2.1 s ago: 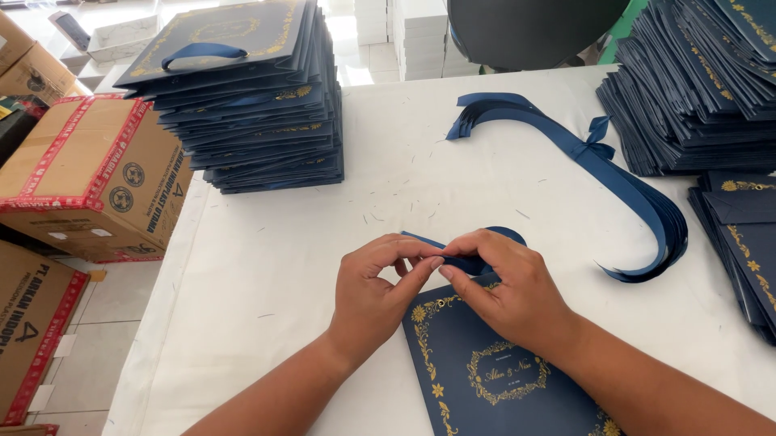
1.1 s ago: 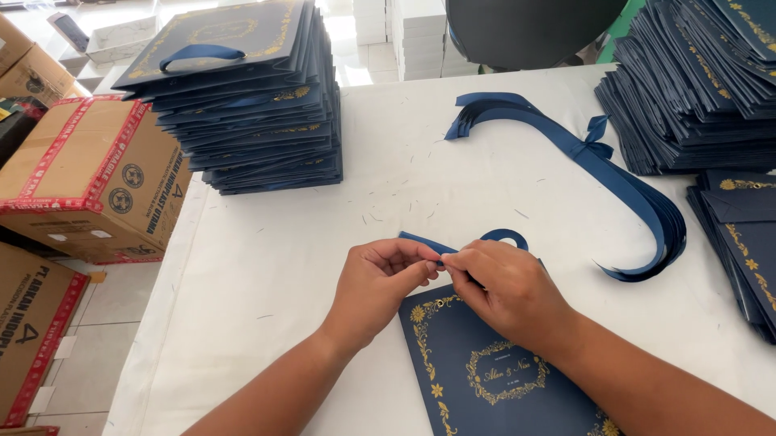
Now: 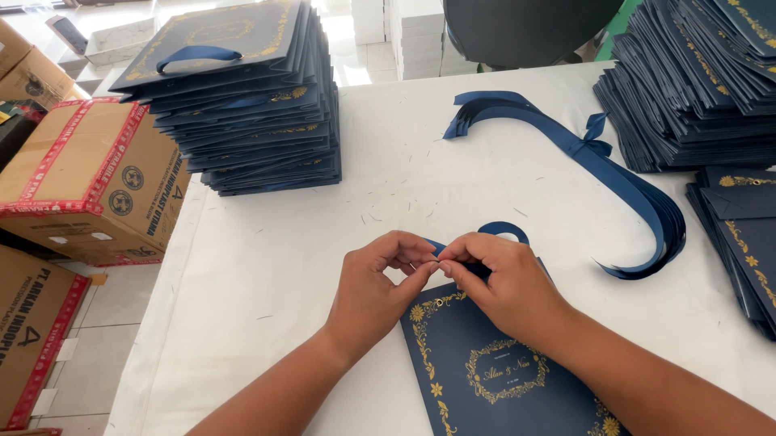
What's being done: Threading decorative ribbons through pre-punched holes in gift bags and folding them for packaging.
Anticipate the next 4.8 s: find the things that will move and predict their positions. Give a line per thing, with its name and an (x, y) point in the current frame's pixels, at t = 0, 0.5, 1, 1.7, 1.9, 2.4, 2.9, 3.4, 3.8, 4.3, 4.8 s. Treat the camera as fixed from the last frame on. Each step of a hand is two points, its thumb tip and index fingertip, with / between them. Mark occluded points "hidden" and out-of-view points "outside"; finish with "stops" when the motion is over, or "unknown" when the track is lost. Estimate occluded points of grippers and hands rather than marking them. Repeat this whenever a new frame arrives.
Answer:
navy gift bag with gold floral print: (506, 368) (506, 368) (506, 368) (506, 370) (502, 367) (493, 351) (497, 357) (502, 359) stops
single blue satin ribbon: (483, 236) (481, 239) (480, 245) (492, 243) (497, 256) (483, 249) (488, 251) (494, 252) stops
left hand: (436, 266)/(437, 254) (436, 265)/(437, 260) (433, 262)/(437, 257) (438, 310)/(433, 292) (431, 305)/(428, 293) (412, 278)/(438, 288) (416, 292)/(440, 292) (418, 303)/(436, 296) (421, 305)/(440, 299) stops
right hand: (442, 262)/(441, 264) (447, 261)/(445, 263) (448, 263)/(445, 268) (462, 284)/(468, 292) (455, 303)/(464, 311) (448, 296)/(452, 301) (442, 303)/(449, 311) (435, 309)/(443, 310) (464, 317)/(430, 299) (460, 315)/(444, 320) (459, 315)/(450, 316)

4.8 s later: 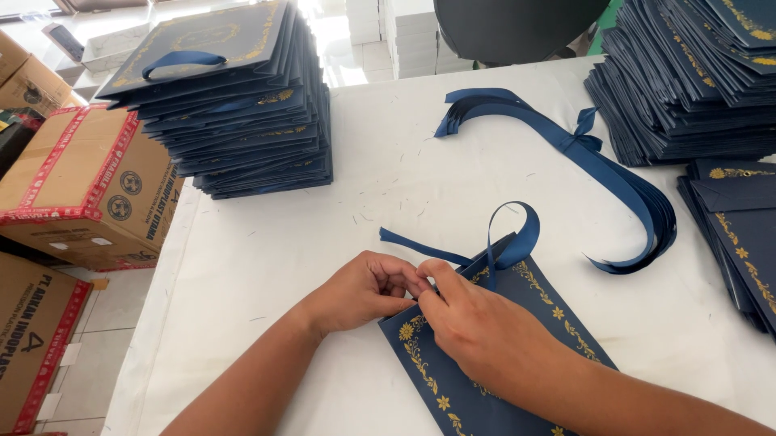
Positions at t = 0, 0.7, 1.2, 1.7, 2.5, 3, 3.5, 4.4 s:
navy gift bag with gold floral print: (496, 357) (498, 357) (502, 357) (491, 357) (435, 371) (440, 385) (452, 380) (452, 380)
single blue satin ribbon: (490, 252) (488, 254) (482, 254) (481, 240) (438, 263) (438, 273) (441, 301) (428, 290)
left hand: (417, 303)/(432, 297) (417, 301)/(432, 292) (411, 307)/(428, 290) (400, 292)/(412, 271) (401, 255)/(378, 274) (395, 263)/(386, 277) (395, 252)/(387, 259) (402, 260)/(378, 279)
right hand: (451, 312)/(442, 314) (446, 307)/(419, 286) (449, 311)/(416, 280) (434, 345)/(430, 297) (474, 259)/(479, 261) (445, 280)/(460, 285) (452, 240)/(457, 247) (421, 304)/(418, 270)

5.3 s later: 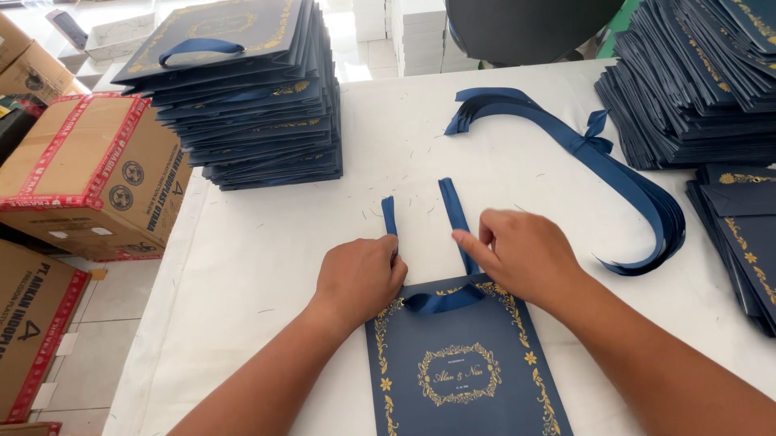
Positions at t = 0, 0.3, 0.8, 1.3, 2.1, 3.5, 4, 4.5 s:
single blue satin ribbon: (441, 300) (439, 305) (439, 296) (439, 295) (425, 296) (442, 297) stops
left hand: (394, 260)/(386, 267) (394, 256)/(390, 261) (392, 243)/(386, 249) (409, 264)/(385, 277) (416, 316)/(414, 305) (399, 259)/(416, 243) (397, 266)/(386, 275) (392, 245)/(384, 254)
right hand: (458, 233)/(490, 251) (465, 262)/(474, 267) (463, 246)/(466, 247) (454, 255)/(468, 259) (447, 293)/(450, 299) (472, 233)/(456, 235) (461, 256)/(473, 267) (464, 255)/(473, 268)

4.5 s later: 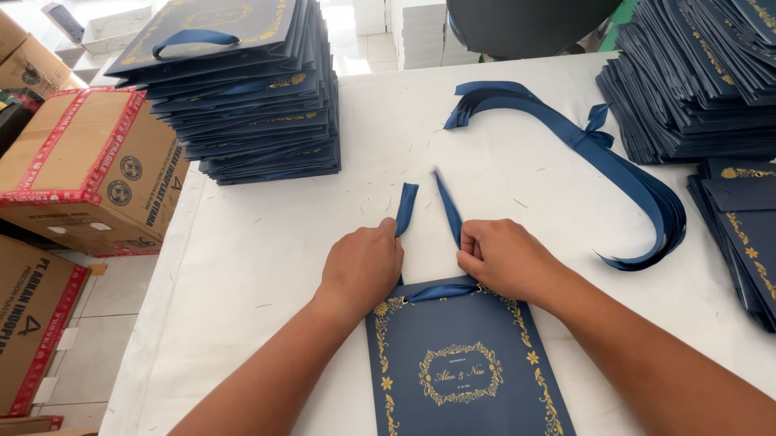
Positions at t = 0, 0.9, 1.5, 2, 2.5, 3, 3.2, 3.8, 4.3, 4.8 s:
single blue satin ribbon: (440, 291) (440, 288) (449, 227) (420, 218) (423, 220) (424, 219) (423, 219) (429, 219) (429, 220) (429, 228)
left hand: (390, 241)/(382, 250) (385, 196)/(368, 214) (422, 204)/(415, 209) (410, 192)/(404, 179) (414, 206)/(415, 204) (407, 181)/(419, 208) (406, 184)/(415, 206) (407, 187)/(419, 170) (410, 200)/(421, 177) (419, 212)/(423, 190)
right hand: (463, 250)/(472, 264) (447, 210)/(464, 213) (423, 200)/(425, 181) (422, 201)/(416, 200) (425, 201)/(423, 203) (414, 197)/(416, 183) (420, 193)/(418, 187) (407, 199)/(412, 197) (409, 204)/(412, 200) (408, 213)/(411, 207)

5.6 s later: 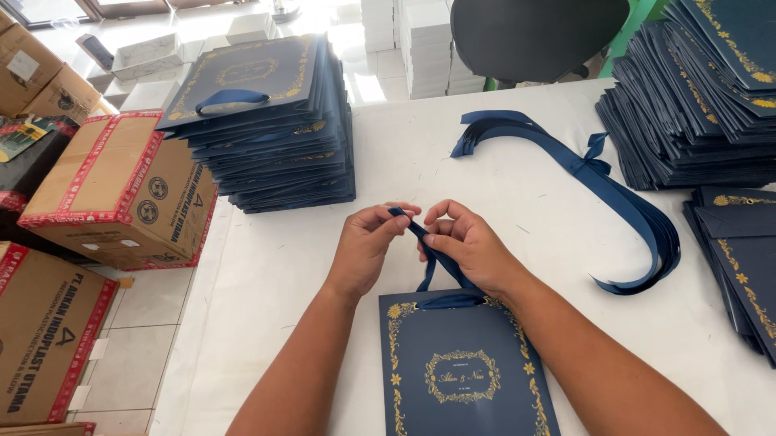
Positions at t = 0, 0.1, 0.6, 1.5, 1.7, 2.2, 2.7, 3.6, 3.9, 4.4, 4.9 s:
navy gift bag with gold floral print: (462, 377) (462, 377) (459, 346) (465, 325) stops
single blue satin ribbon: (439, 257) (439, 254) (411, 238) (415, 244) (413, 245) (411, 248) (413, 239) (413, 239) (417, 238) (420, 239) (427, 240)
left hand: (411, 218)/(413, 218) (402, 207)/(405, 213) (373, 198)/(372, 205) (406, 240)/(409, 200) (403, 250)/(405, 203) (403, 247)/(404, 191) (412, 238)/(410, 186) (410, 232)/(412, 204) (412, 232)/(415, 207) (420, 232)/(425, 213) (424, 223)/(424, 217)
right hand: (426, 238)/(424, 226) (429, 229)/(426, 221) (421, 245)/(426, 243) (414, 244)/(394, 218) (413, 249)/(399, 233) (412, 248)/(410, 252) (421, 244)/(416, 253) (422, 250)/(418, 246) (423, 235)/(423, 245) (423, 234)/(420, 218) (427, 233)/(429, 231)

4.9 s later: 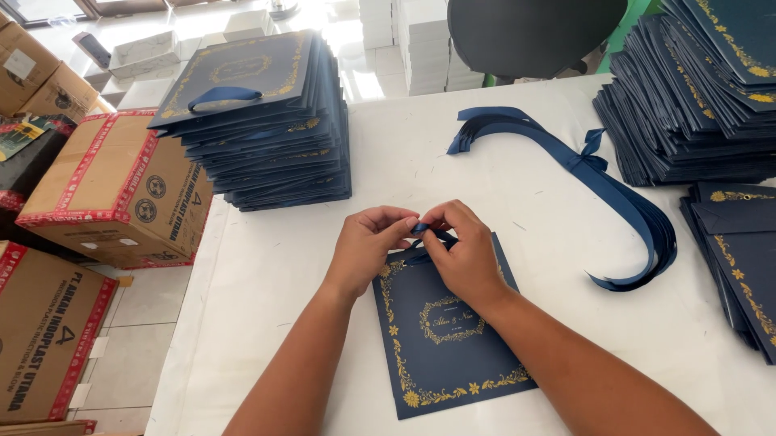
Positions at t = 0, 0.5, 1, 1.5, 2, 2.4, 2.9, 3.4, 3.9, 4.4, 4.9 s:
left hand: (419, 219)/(420, 213) (420, 237)/(417, 230) (411, 220)/(418, 222) (410, 222)/(416, 218) (408, 220)/(413, 217) (407, 220)/(410, 215) (412, 221)/(413, 221) (408, 218)/(409, 214) (432, 248)/(435, 206) (432, 239)/(439, 242) (423, 246)/(429, 246)
right hand: (422, 229)/(424, 227) (423, 233)/(423, 230) (424, 227)/(420, 227) (416, 229)/(417, 224) (419, 234)/(413, 234) (422, 227)/(415, 243) (418, 238)/(412, 237) (420, 226)/(412, 228) (423, 226)/(427, 218) stops

